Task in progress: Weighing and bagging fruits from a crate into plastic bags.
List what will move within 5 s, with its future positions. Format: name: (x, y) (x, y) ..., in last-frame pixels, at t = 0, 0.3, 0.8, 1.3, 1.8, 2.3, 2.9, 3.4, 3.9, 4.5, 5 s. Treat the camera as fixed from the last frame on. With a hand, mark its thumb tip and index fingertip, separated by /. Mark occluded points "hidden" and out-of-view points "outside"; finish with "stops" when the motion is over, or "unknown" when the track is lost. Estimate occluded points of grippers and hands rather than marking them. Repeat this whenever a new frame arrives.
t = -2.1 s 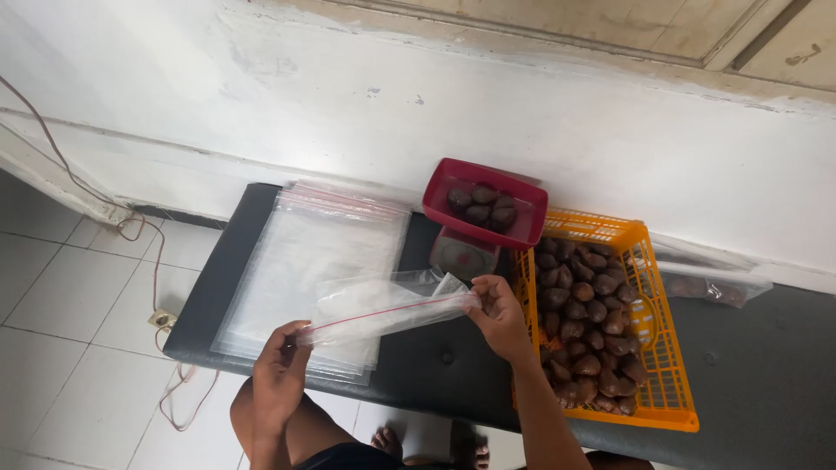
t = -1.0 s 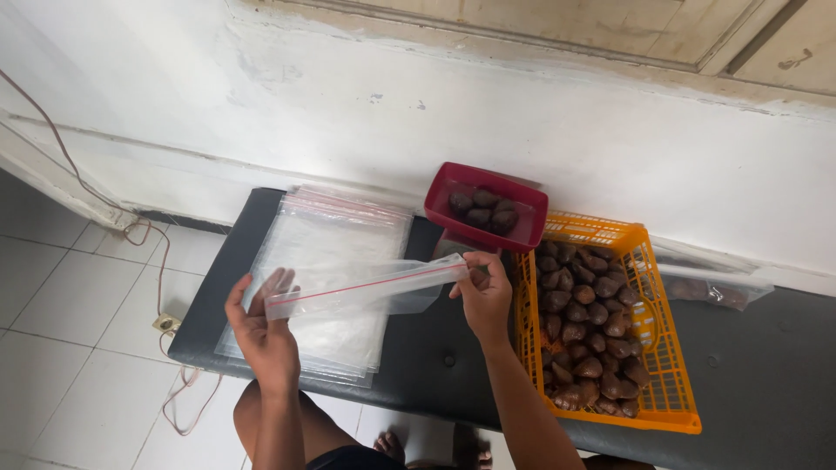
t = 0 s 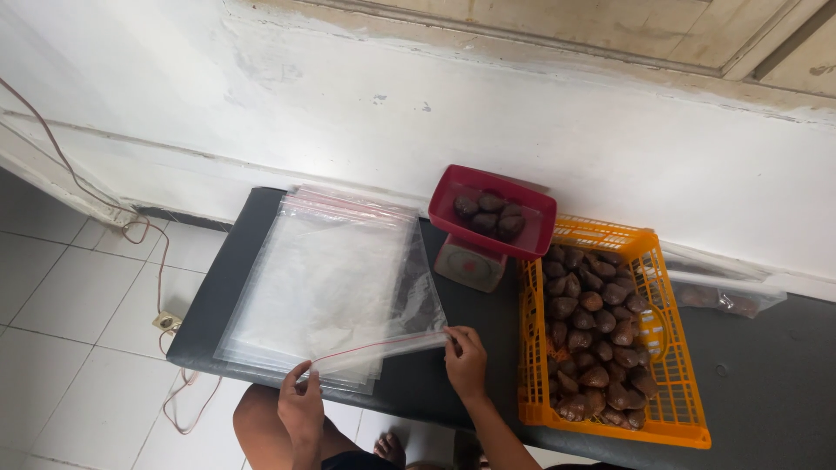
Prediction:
clear zip plastic bag: (375, 321) (381, 316) (380, 320) (376, 307) (376, 306) (388, 321) (386, 315) (382, 322) (392, 314) (389, 315) (393, 309)
left hand: (313, 372)/(312, 365) (327, 362)/(328, 361) (317, 379)/(315, 374) (307, 357)/(306, 348) (317, 353)/(309, 348) (323, 366)/(316, 360) (326, 362)/(318, 347) (326, 363)/(311, 351) (326, 355)/(326, 340) (310, 346)/(308, 350) (325, 347)/(323, 342)
right hand: (448, 339)/(444, 327) (448, 328)/(452, 312) (456, 338)/(457, 321) (457, 322)/(453, 311) (450, 320)/(449, 315) (465, 327)/(465, 323) (462, 321)/(460, 308) (466, 326)/(459, 315) (470, 325)/(465, 318) (463, 319)/(468, 324) (465, 322)/(463, 313)

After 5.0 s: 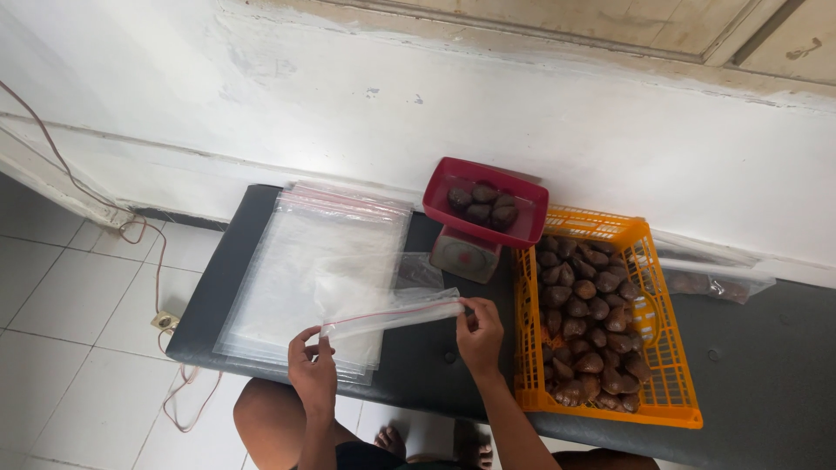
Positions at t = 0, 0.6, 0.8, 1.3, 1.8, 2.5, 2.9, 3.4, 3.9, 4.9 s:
clear zip plastic bag: (389, 298) (392, 319) (391, 315) (396, 314) (389, 323) (391, 314) (389, 319) (396, 329) (400, 368) (389, 339)
left hand: (322, 336)/(321, 331) (326, 350)/(318, 369) (332, 359)/(328, 352) (337, 349)/(330, 345) (327, 342)/(316, 337) (298, 334)/(290, 343) (331, 365)/(324, 361) (347, 375)/(356, 369) (335, 399)/(333, 396) (313, 367)/(310, 353)
right hand: (461, 309)/(458, 300) (472, 318)/(476, 313) (468, 324)/(470, 308) (472, 318)/(480, 293) (453, 328)/(457, 294) (480, 308)/(479, 307) (462, 335)/(461, 325) (468, 341)/(464, 334) (478, 376)/(465, 358) (460, 351)/(460, 337)

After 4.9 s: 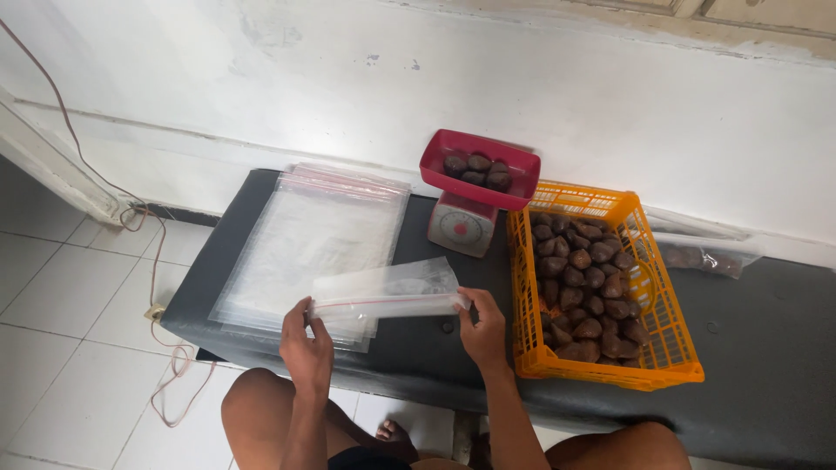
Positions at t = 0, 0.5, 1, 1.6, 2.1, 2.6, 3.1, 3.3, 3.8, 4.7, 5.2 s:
clear zip plastic bag: (387, 290) (377, 279) (378, 289) (380, 294) (385, 288) (396, 287) (390, 298) (394, 292) (398, 290) (402, 291) (404, 296)
left hand: (310, 315)/(307, 301) (299, 308)/(296, 308) (317, 321)/(327, 323) (311, 319)/(310, 313) (319, 310)/(316, 295) (338, 308)/(337, 298) (307, 308)/(307, 302) (313, 312)/(314, 302) (316, 299)/(304, 294) (335, 326)/(328, 292) (392, 318)/(390, 298)
right hand: (458, 303)/(458, 290) (455, 294)/(455, 285) (448, 312)/(437, 306) (449, 319)/(449, 296) (454, 314)/(454, 284) (451, 312)/(457, 283) (468, 310)/(484, 287) (474, 301)/(473, 293) (483, 294)/(490, 286) (476, 308)/(479, 290) (474, 324)/(466, 301)

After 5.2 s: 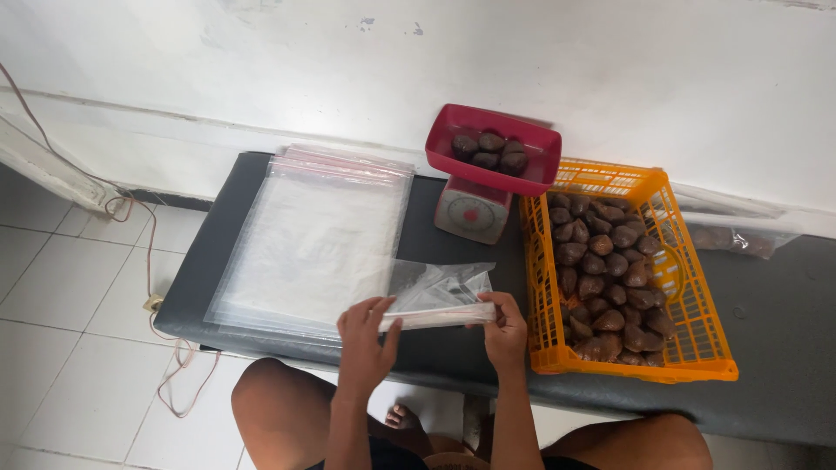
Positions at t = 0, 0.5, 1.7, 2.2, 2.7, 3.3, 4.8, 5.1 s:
clear zip plastic bag: (410, 295) (416, 305) (424, 295) (422, 303) (427, 328) (432, 305) (410, 292) (409, 290)
left hand: (398, 321)/(396, 299) (419, 327)/(410, 323) (355, 327)/(350, 320) (359, 322)/(359, 314) (349, 344)/(344, 355) (363, 328)/(360, 320) (320, 324)/(318, 321) (324, 318)/(324, 309)
right hand: (486, 321)/(478, 298) (484, 313)/(475, 306) (498, 316)/(499, 315) (492, 311)/(501, 295) (510, 328)/(518, 330) (510, 317)/(520, 297) (497, 306)/(500, 307) (494, 306)/(491, 292)

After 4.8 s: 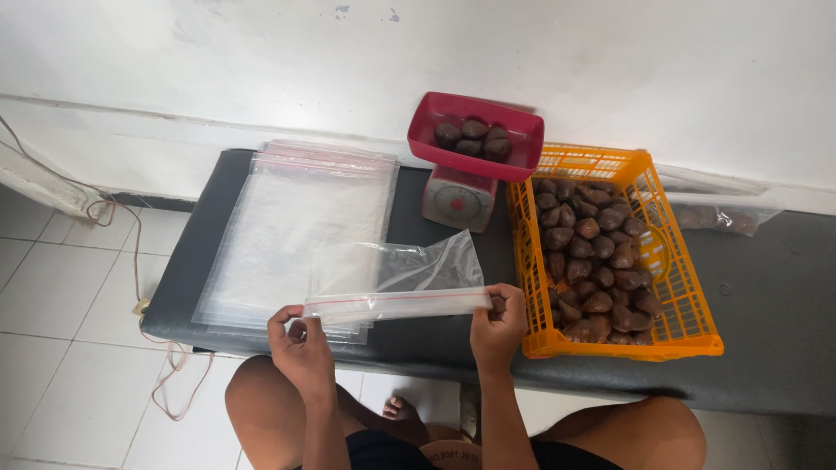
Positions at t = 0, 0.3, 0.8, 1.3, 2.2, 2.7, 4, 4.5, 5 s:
clear zip plastic bag: (397, 282) (396, 280) (409, 327) (407, 308) (403, 328) (410, 302) (415, 278) (430, 304) (419, 333)
left hand: (308, 317)/(305, 314) (311, 311)/(311, 302) (317, 345)/(309, 358) (331, 332)/(335, 310) (421, 343)/(412, 315) (323, 321)/(323, 301) (333, 313)/(322, 305) (365, 320)/(369, 312) (318, 339)/(320, 351)
right hand: (484, 293)/(487, 293) (482, 293)/(479, 280) (499, 316)/(503, 331) (486, 313)/(480, 308) (456, 330)/(464, 326) (488, 308)/(479, 298) (505, 288)/(510, 278) (511, 310)/(500, 301) (515, 309)/(516, 324)

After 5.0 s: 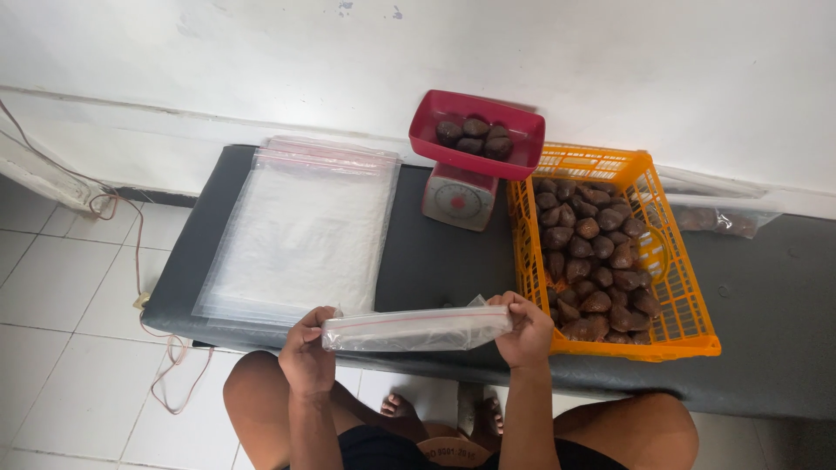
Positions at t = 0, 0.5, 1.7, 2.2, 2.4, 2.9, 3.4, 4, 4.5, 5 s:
clear zip plastic bag: (417, 328) (422, 315) (420, 317) (415, 306) (428, 318) (428, 323) (437, 308) (438, 315) (438, 311) (440, 308)
left hand: (316, 332)/(319, 344) (338, 334)/(338, 317) (335, 343)/(336, 306) (343, 308)/(335, 308) (350, 343)/(363, 321) (374, 316)/(375, 295) (402, 298)/(409, 292) (421, 326)/(430, 304) (433, 334)/(431, 316) (418, 332)/(414, 323)
right hand: (513, 305)/(514, 319) (513, 312)/(510, 293) (510, 312)/(504, 293) (507, 305)/(496, 281) (513, 302)/(502, 280) (480, 311)/(476, 311) (471, 302)/(458, 294) (453, 331)/(450, 305) (455, 319)/(456, 305) (457, 333)/(467, 332)

